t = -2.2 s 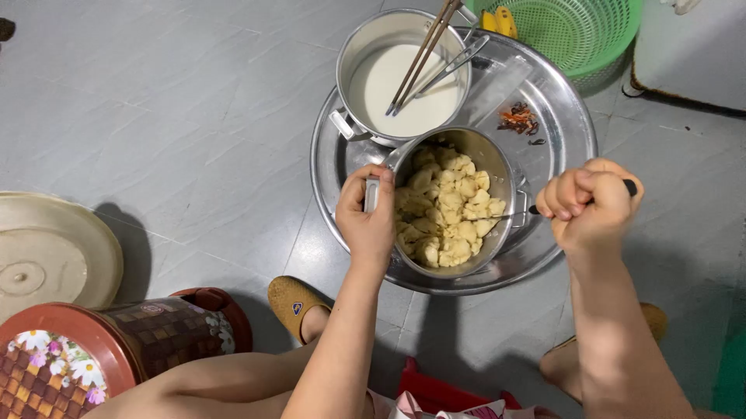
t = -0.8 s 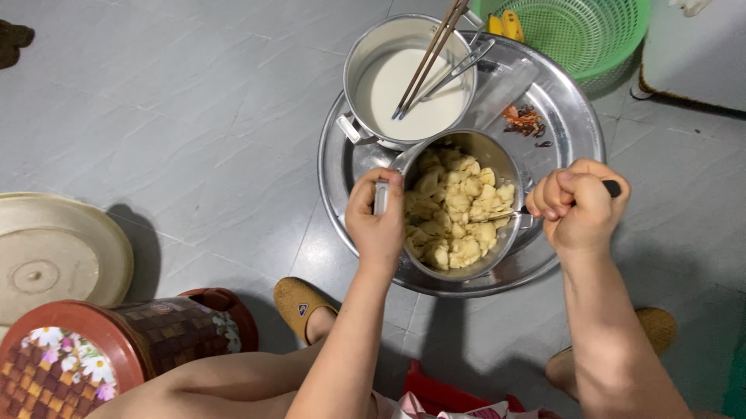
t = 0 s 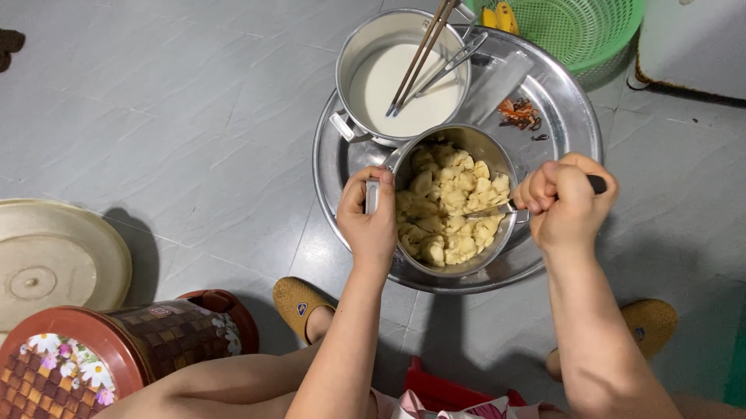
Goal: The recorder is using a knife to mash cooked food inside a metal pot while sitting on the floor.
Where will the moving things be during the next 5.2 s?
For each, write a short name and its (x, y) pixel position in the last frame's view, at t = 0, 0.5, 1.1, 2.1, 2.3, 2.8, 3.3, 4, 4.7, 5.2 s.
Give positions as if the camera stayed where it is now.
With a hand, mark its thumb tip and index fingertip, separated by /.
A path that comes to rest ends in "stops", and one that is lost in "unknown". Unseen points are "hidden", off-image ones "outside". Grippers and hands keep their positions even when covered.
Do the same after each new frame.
black-handled knife: (513, 206) (488, 203) (499, 218) (498, 224) (492, 226) (489, 231) (559, 194) (496, 217) (534, 176) (479, 224)
right hand: (555, 166)/(558, 195) (540, 153)/(534, 186) (530, 184)/(540, 218) (548, 195)/(550, 228) (517, 189)/(528, 221) (517, 184)/(533, 217) (646, 154)/(630, 202) (555, 171)/(544, 205) (537, 177)/(532, 165) (477, 215)/(473, 209)

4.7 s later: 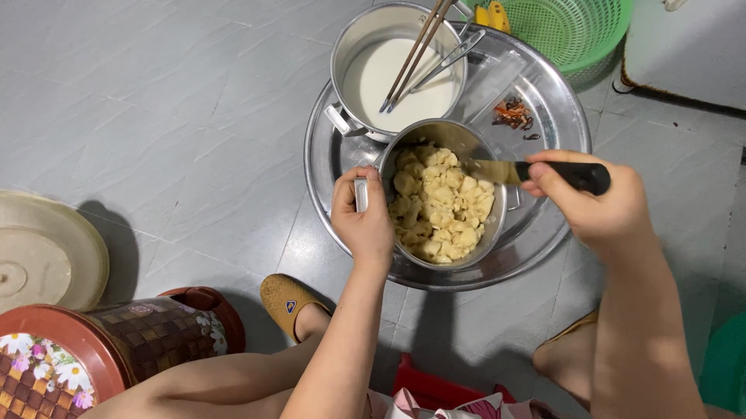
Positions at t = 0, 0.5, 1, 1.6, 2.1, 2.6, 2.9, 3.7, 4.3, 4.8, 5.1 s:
black-handled knife: (532, 173) (477, 221) (493, 197) (496, 223) (492, 240) (493, 247) (486, 248) (497, 189) (502, 191) (497, 187) (500, 183)
left hand: (372, 173)/(373, 176) (372, 174)/(373, 178) (361, 182)/(355, 175) (387, 192)/(391, 189) (388, 189)/(388, 182) (388, 191)/(390, 185) (386, 189)/(385, 182) (385, 188)/(385, 181) (393, 186)/(391, 180) (395, 185)/(395, 181) (389, 184)/(389, 179)
right hand: (534, 175)/(530, 163) (475, 211)/(471, 206) (511, 191)/(501, 180) (545, 243)/(527, 225) (540, 249)/(516, 231) (552, 259)/(522, 239) (546, 248)/(524, 237) (546, 217)/(520, 198) (576, 208)/(520, 187) (554, 204)/(514, 183) (553, 215)/(533, 187)

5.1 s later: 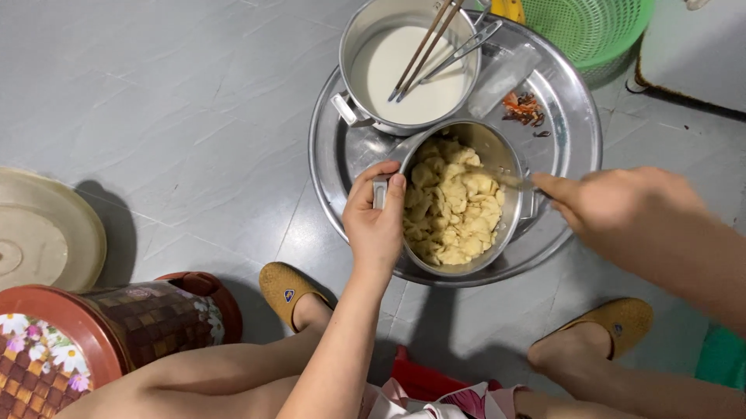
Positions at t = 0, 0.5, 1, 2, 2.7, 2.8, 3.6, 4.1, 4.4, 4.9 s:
black-handled knife: (511, 180) (519, 197) (514, 180) (499, 219) (522, 176) (517, 197) (511, 199) (509, 194) (515, 185) (504, 195)
right hand: (565, 216)/(545, 186) (589, 222)/(547, 199) (578, 219)/(534, 170) (555, 239)/(516, 204) (560, 181)/(550, 167) (546, 203)/(538, 194) (580, 218)/(523, 196) (573, 220)/(551, 207) (593, 225)/(539, 181) (582, 237)/(535, 195)

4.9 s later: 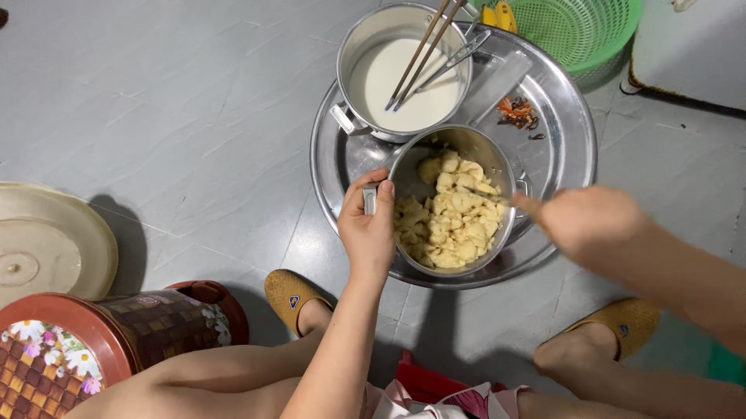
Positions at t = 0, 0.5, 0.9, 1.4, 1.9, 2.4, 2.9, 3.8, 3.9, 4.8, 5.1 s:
black-handled knife: (497, 198) (501, 210) (493, 235) (492, 213) (502, 218) (502, 201) (507, 215) (498, 222) (499, 223) (505, 224) (498, 216)
left hand: (388, 184)/(386, 175) (389, 181)/(386, 172) (390, 181)/(390, 171) (392, 181)/(391, 172) (388, 182)/(386, 174) (395, 187)/(394, 185) (398, 187)/(397, 185) (399, 188)/(398, 184) (395, 188)/(394, 185) (380, 186)/(380, 185) (390, 188)/(388, 185)
right hand: (573, 237)/(526, 197) (569, 226)/(530, 196) (577, 237)/(529, 227) (564, 213)/(509, 200) (565, 228)/(534, 214) (558, 238)/(544, 213) (551, 239)/(520, 201) (542, 242)/(519, 216) (549, 245)/(523, 217) (543, 260)/(524, 224) (537, 247)/(514, 219)

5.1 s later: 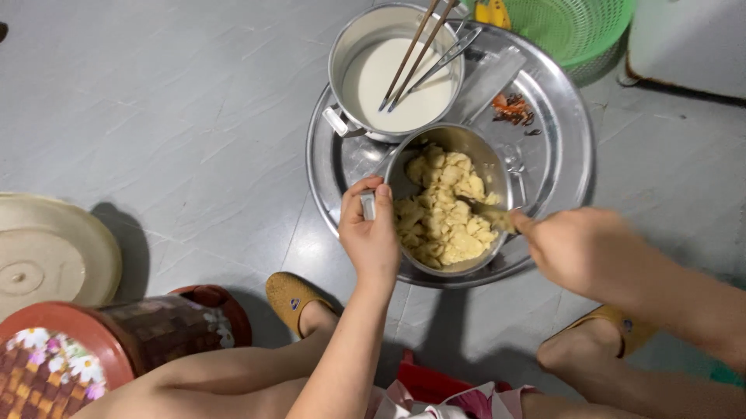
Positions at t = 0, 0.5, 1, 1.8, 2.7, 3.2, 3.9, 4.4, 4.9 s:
black-handled knife: (492, 213) (497, 200) (500, 176) (491, 193) (495, 185) (492, 185) (515, 202) (494, 220) (495, 220)
right hand: (531, 243)/(508, 216) (545, 227)/(513, 184) (544, 212)/(517, 177) (543, 238)/(512, 199) (553, 226)/(521, 184) (539, 226)/(509, 179) (567, 224)/(541, 201) (566, 245)/(523, 213) (577, 221)/(522, 214)

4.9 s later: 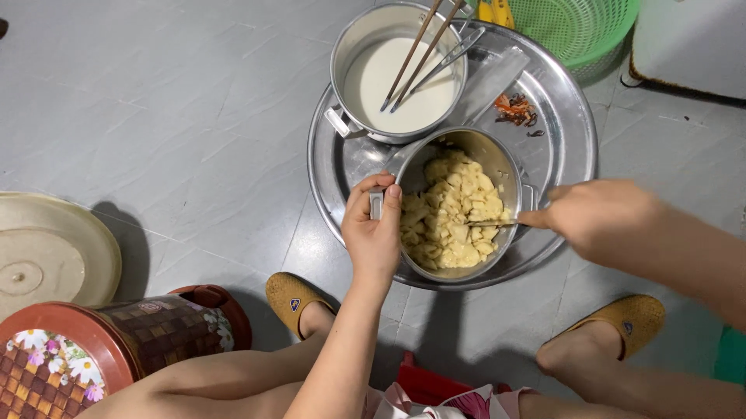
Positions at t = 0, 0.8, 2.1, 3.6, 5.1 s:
black-handled knife: (499, 222) (485, 239) (523, 216) (472, 225) (478, 263)
left hand: (394, 187)/(393, 182) (382, 189)/(381, 185) (379, 188)/(378, 183) (387, 189)/(386, 184) (388, 191)/(388, 186)
right hand: (582, 223)/(526, 216) (531, 251)/(499, 227) (570, 224)/(552, 207) (550, 244)/(515, 218) (524, 279)/(492, 251)

